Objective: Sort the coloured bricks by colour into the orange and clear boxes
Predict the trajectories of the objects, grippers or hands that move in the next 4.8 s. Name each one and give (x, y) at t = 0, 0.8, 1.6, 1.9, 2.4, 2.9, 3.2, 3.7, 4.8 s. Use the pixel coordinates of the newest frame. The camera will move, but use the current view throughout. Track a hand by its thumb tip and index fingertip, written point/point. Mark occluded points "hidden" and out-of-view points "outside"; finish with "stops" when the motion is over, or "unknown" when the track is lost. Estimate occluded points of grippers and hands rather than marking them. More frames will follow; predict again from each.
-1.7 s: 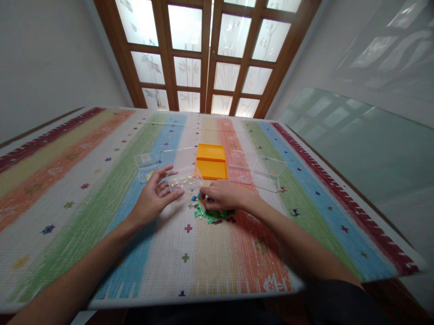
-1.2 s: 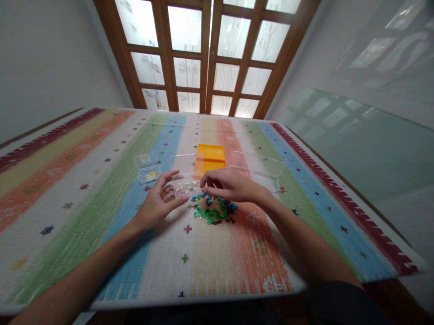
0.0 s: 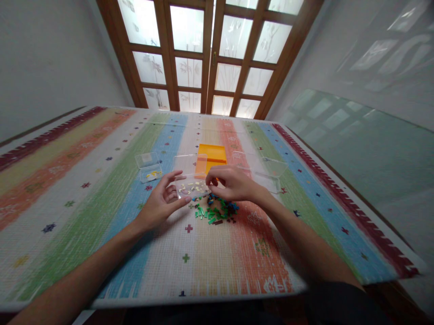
clear hinged plastic box: (191, 179) (183, 175) (198, 183) (202, 185) (202, 185) (200, 185) (196, 181) (180, 173) (198, 183)
left hand: (191, 198)/(183, 173) (187, 192)/(178, 170) (196, 204)/(191, 179) (198, 208)/(195, 182) (199, 209)/(195, 182) (197, 207)/(193, 180) (194, 203)/(187, 177) (183, 190)/(173, 168) (197, 205)/(192, 179)
right hand: (213, 187)/(209, 190) (214, 201)/(213, 204) (204, 194)/(202, 192) (202, 203)/(204, 202) (206, 196)/(205, 198) (211, 205)/(202, 206) (211, 204)/(202, 202) (206, 193)/(202, 192) (203, 197)/(199, 196)

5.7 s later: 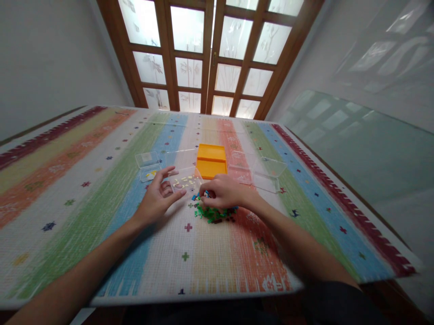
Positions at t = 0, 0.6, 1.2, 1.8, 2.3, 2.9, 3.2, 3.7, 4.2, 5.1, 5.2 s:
clear hinged plastic box: (182, 172) (182, 172) (189, 176) (195, 182) (184, 171) (181, 169) (182, 169) (182, 169) (183, 170) (179, 169) (179, 168)
left hand: (186, 190)/(176, 169) (185, 190)/(176, 168) (190, 195)/(182, 171) (194, 202)/(189, 177) (187, 192)/(176, 168) (182, 188)/(171, 165) (182, 187)/(172, 165) (183, 188)/(173, 166) (184, 189)/(174, 166) (181, 184)/(171, 167) (180, 183)/(171, 167)
right hand: (204, 200)/(202, 201) (200, 200)/(201, 199) (201, 191)/(198, 190) (208, 186)/(200, 186) (228, 198)/(220, 197) (234, 204)/(226, 205) (234, 205)/(226, 206) (233, 211)/(229, 214) stops

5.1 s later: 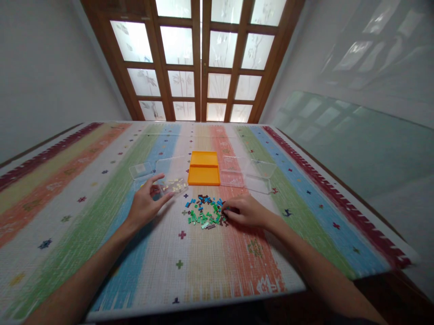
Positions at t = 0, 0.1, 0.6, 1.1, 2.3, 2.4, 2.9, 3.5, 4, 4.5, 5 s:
clear hinged plastic box: (172, 178) (171, 177) (171, 175) (169, 170) (165, 166) stops
orange hinged plastic box: (204, 168) (204, 168) (204, 168) (204, 168) (204, 168) (204, 168) (204, 168) (204, 168) (203, 168) (200, 165) (191, 164)
left hand: (174, 193)/(164, 176) (173, 191)/(164, 177) (169, 189)/(163, 182) (166, 184)/(161, 184) (191, 206)/(196, 205) (192, 207)/(197, 206) (191, 212)/(202, 210) (192, 208)/(197, 207) (182, 196)/(188, 193) (175, 188)/(176, 177) (166, 179)/(168, 168)
right hand: (227, 212)/(223, 217) (227, 212)/(222, 217) (227, 213)/(221, 216) (228, 212)/(222, 215) (227, 207)/(222, 209) (224, 207)/(220, 209) (218, 205)/(213, 207) (218, 199)/(214, 201) (212, 185)/(213, 187) (210, 181)/(209, 184) (206, 184)/(209, 190)

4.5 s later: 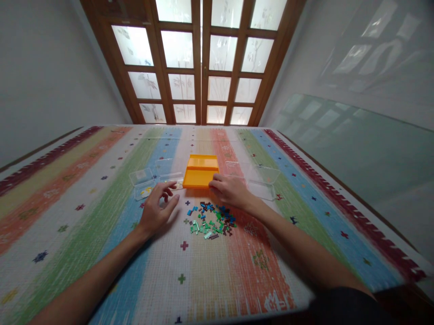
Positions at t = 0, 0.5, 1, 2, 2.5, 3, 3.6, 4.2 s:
orange hinged plastic box: (202, 171) (194, 171) (188, 175) (182, 173) (182, 174) (182, 173) (182, 173) (186, 176)
left hand: (177, 195)/(178, 184) (168, 188)/(169, 175) (176, 195)/(173, 181) (168, 193)/(164, 180) (168, 193)/(164, 180) (169, 193)/(164, 180) (170, 193)/(165, 180) (174, 195)/(169, 182)
right hand: (213, 187)/(212, 190) (209, 192)/(212, 197) (209, 194)/(208, 198) (223, 213)/(219, 215) (224, 213)/(221, 216) (221, 210)/(218, 213) (223, 212)/(219, 214) (215, 196)/(216, 200)

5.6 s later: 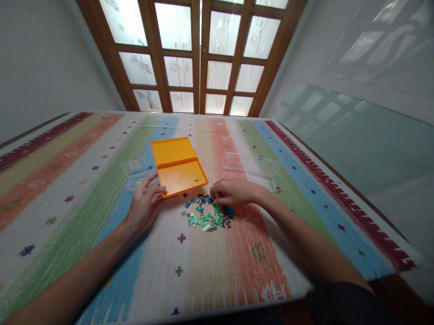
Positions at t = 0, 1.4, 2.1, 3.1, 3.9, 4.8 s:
orange hinged plastic box: (179, 165) (187, 171) (178, 166) (194, 175) (182, 167) (182, 168)
small green brick: (197, 181) (205, 190) (196, 180) hidden (200, 183) (200, 183)
small green brick: hidden (209, 183) (199, 175) hidden (203, 179) (203, 179)
small green brick: hidden hidden hidden (203, 186) (194, 175) (194, 175)
left hand: (168, 186)/(161, 174) (176, 194)/(170, 178) (168, 188)/(161, 173) (182, 198)/(176, 181) (171, 190)/(164, 175) (171, 190)/(164, 176)
right hand: (217, 203)/(214, 205) (212, 185)/(211, 184) (198, 211)/(200, 211) (205, 186)/(204, 189) (223, 201)/(218, 205) (217, 205)/(216, 209)

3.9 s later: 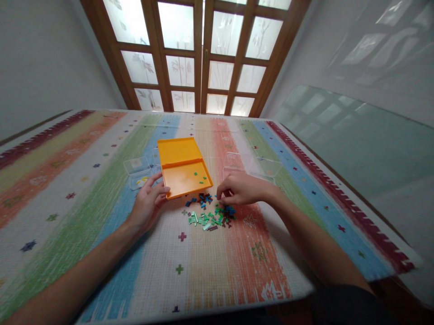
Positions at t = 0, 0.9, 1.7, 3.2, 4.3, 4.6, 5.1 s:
orange hinged plastic box: (184, 166) (184, 167) (183, 166) (183, 166) (197, 175) (197, 176) (190, 172)
small green brick: (201, 182) (201, 182) (200, 182) (200, 182) (212, 197) (213, 197) (206, 190)
small green brick: (204, 178) (204, 178) (203, 178) (203, 178) hidden hidden (210, 186)
small green brick: (195, 173) (195, 174) (195, 174) (195, 173) (207, 186) (208, 187) (201, 180)
small green brick: hidden hidden hidden (216, 201) (214, 185) (214, 186) (206, 179)
left hand: (172, 188)/(166, 173) (172, 188)/(166, 174) (171, 188)/(164, 173) (170, 187)/(165, 173) (183, 197)/(178, 180) (182, 197)/(179, 180) (177, 193)/(172, 177)
right hand: (224, 201)/(219, 204) (218, 204)/(217, 209) (222, 203)/(216, 204) (221, 204)/(219, 203) (218, 189)/(216, 185) (219, 188)/(215, 184) (228, 213)/(226, 216)

